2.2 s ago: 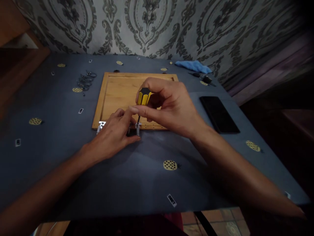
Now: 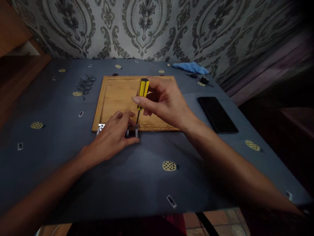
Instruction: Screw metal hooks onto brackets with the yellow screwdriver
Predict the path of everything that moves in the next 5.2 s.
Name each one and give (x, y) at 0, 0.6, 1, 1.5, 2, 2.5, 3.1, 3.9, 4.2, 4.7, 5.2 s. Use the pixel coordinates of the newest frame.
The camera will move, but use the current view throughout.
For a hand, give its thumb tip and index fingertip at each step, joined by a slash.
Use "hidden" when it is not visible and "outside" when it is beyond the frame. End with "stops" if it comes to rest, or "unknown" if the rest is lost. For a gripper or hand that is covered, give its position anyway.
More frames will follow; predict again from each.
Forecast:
right hand: (124, 102)/(142, 100) (123, 110)/(143, 104) (124, 106)/(143, 104) (126, 94)/(144, 97) (125, 101)/(144, 98) (124, 111)/(137, 106) (125, 103)/(145, 101) (125, 103)/(141, 96) (127, 109)/(141, 102) (126, 103)/(143, 102) (128, 86)/(146, 95)

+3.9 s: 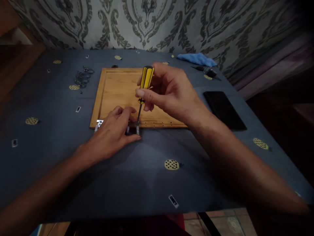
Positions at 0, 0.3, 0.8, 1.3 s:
right hand: (125, 96)/(142, 88) (127, 103)/(143, 95) (125, 96)/(145, 95) (128, 76)/(148, 87)

